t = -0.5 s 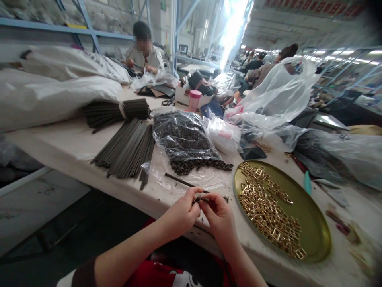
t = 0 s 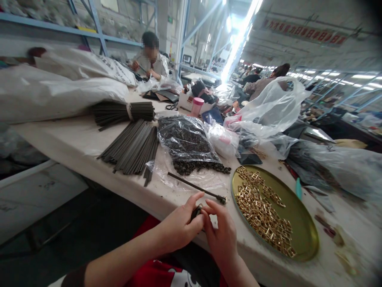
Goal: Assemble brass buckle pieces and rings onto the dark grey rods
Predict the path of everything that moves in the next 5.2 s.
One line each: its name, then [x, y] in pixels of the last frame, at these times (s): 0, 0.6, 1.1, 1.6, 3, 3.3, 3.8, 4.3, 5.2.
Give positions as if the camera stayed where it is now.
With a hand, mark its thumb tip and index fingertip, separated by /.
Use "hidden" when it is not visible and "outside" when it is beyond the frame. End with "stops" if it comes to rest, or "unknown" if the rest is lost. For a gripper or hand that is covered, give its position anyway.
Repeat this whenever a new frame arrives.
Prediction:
dark grey rod: [196, 212] [196, 209] [202, 205] [209, 209] [205, 219] [206, 217] [207, 217] [206, 227] [205, 204]
small dark ring: [199, 210] [200, 211] [205, 208] [210, 211] [206, 221] [207, 219] [207, 219] [207, 230] hidden
left hand: [202, 216]/[203, 193] [194, 214]/[197, 188] [203, 211]/[209, 196] [212, 212]/[210, 200] [202, 220]/[199, 234] [203, 221]/[198, 233] [205, 220]/[201, 229] [204, 233]/[204, 241] [206, 210]/[203, 207]
right hand: [205, 214]/[205, 202] [200, 217]/[196, 207] [207, 209]/[207, 209] [213, 207]/[215, 213] [209, 217]/[212, 223] [208, 221]/[210, 225] [211, 222]/[208, 219] [211, 230]/[205, 221] [224, 212]/[222, 206]

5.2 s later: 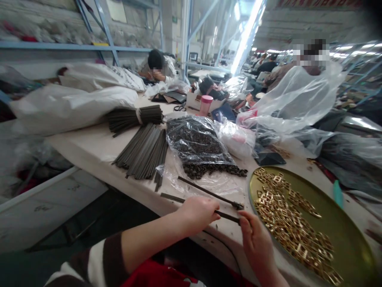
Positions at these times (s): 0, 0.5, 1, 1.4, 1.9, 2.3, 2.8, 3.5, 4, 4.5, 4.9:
dark grey rod: [218, 214] [214, 203] stops
dark grey rod: hidden hidden [169, 152] [217, 229] [212, 230] [213, 209] [214, 201] [206, 183] [211, 208] [210, 214] [213, 214]
small dark ring: hidden hidden hidden hidden hidden hidden hidden [220, 169] [217, 211] [216, 213] [215, 214]
left hand: [220, 220]/[216, 216] [160, 154]/[158, 154] [167, 160]/[166, 164] [208, 240]/[211, 241] [213, 236]/[211, 231] [213, 212]/[211, 213] [208, 206]/[210, 206] [205, 187]/[204, 190] [205, 215]/[208, 218] [205, 216]/[205, 225] [209, 216]/[206, 225]

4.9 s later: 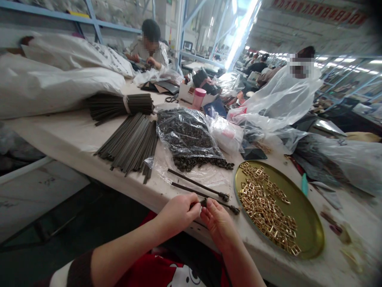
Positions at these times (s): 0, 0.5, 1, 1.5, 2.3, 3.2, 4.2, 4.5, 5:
dark grey rod: [201, 203] [202, 202] [204, 210] [209, 213] [211, 183] [198, 203] [207, 197] [209, 199] [204, 207]
small dark ring: [204, 203] [204, 201] [213, 204] [211, 211] hidden hidden hidden hidden hidden
brass buckle: hidden hidden hidden hidden hidden [206, 215] [216, 196] [214, 199] [208, 207]
left hand: [197, 205]/[194, 213] [201, 204]/[200, 212] [202, 214]/[196, 223] [206, 217]/[207, 208] [211, 185]/[209, 192] [207, 211]/[201, 213] [206, 199]/[202, 208] [208, 201]/[204, 210] [207, 209]/[204, 219]
right hand: [207, 201]/[208, 203] [206, 203]/[207, 201] [218, 204]/[216, 201] [214, 215]/[213, 211] [243, 163]/[242, 164] [207, 210]/[205, 215] [217, 195]/[215, 192] [217, 195]/[216, 194] [213, 204]/[212, 204]

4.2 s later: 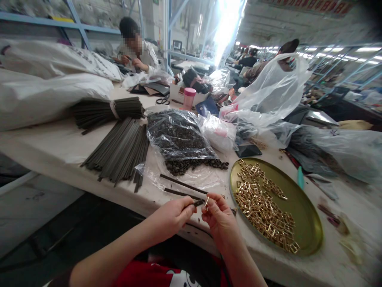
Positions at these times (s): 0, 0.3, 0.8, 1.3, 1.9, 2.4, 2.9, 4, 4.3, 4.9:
dark grey rod: [198, 204] [201, 205] [195, 215] [195, 227] [193, 232] [195, 231] [198, 231] [194, 226] [197, 224] [201, 219]
brass buckle: [207, 203] [206, 205] [199, 215] [198, 226] [200, 231] [208, 227] [212, 224] [201, 224] [203, 222] [205, 220]
left hand: [197, 206]/[193, 217] [200, 208]/[196, 218] [198, 217]/[196, 227] [194, 230]/[191, 239] [193, 236]/[194, 247] [189, 237]/[189, 248] [190, 240]/[194, 241] [195, 230]/[194, 239] [200, 227]/[195, 237] [201, 220]/[194, 231]
right hand: [208, 202]/[207, 198] [208, 201]/[208, 199] [204, 212]/[203, 211] [202, 222]/[202, 222] [202, 224]/[202, 228] [208, 220]/[208, 221] [213, 218]/[213, 218] [208, 222]/[204, 232] [212, 218]/[208, 222] [210, 221]/[209, 221]

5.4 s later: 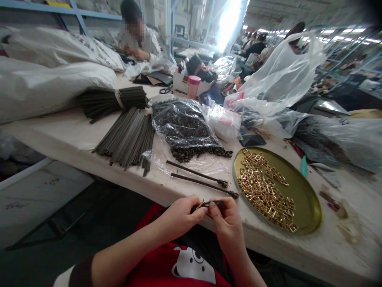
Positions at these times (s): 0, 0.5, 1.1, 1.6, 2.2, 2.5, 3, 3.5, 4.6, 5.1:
dark grey rod: [202, 206] [206, 208] [210, 203] [211, 201] [211, 210] [208, 211] [211, 202] [207, 204] [201, 210] [206, 200]
brass buckle: [204, 205] [202, 212] [204, 210] [204, 207] [203, 214] [206, 216] [207, 203] [207, 204] [204, 208] [209, 197]
left hand: [208, 209]/[199, 216] [203, 207]/[196, 220] [205, 212]/[204, 218] [207, 204]/[201, 217] [207, 212]/[202, 222] [207, 216]/[202, 223] [208, 203]/[203, 214] [205, 203]/[201, 213] [201, 213]/[200, 221] [206, 202]/[207, 209]
right hand: [211, 204]/[213, 203] [205, 212]/[209, 206] [211, 204]/[211, 202] [211, 207]/[210, 199] [209, 213]/[209, 208] [210, 211]/[212, 210] [214, 208]/[212, 204] [210, 207]/[209, 205] [207, 214]/[206, 212] [216, 205]/[210, 195]

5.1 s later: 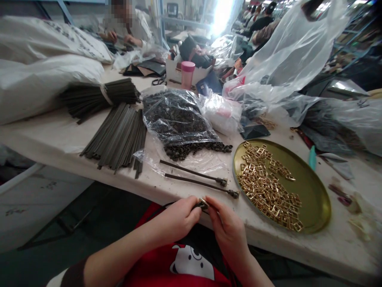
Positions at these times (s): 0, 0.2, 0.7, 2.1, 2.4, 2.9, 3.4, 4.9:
dark grey rod: [199, 206] [199, 208] [210, 233] [194, 180] [191, 190] [190, 196] [194, 191] [185, 222]
brass buckle: [204, 203] [204, 205] hidden hidden hidden hidden [198, 190] [204, 215]
small dark ring: hidden hidden hidden [212, 154] [198, 188] [193, 197] [196, 190] [193, 222]
left hand: [200, 209]/[201, 217] [198, 211]/[198, 224] [203, 236]/[214, 228] [195, 181]/[193, 186] [192, 192]/[192, 196] [190, 200]/[196, 193] [194, 194]/[199, 181] [186, 237]/[202, 218]
right hand: [211, 211]/[204, 200] [212, 211]/[207, 201] [204, 219]/[205, 209] [212, 157]/[212, 160] [199, 190]/[202, 195] [193, 198]/[196, 195] [201, 186]/[200, 187] [196, 212]/[200, 216]

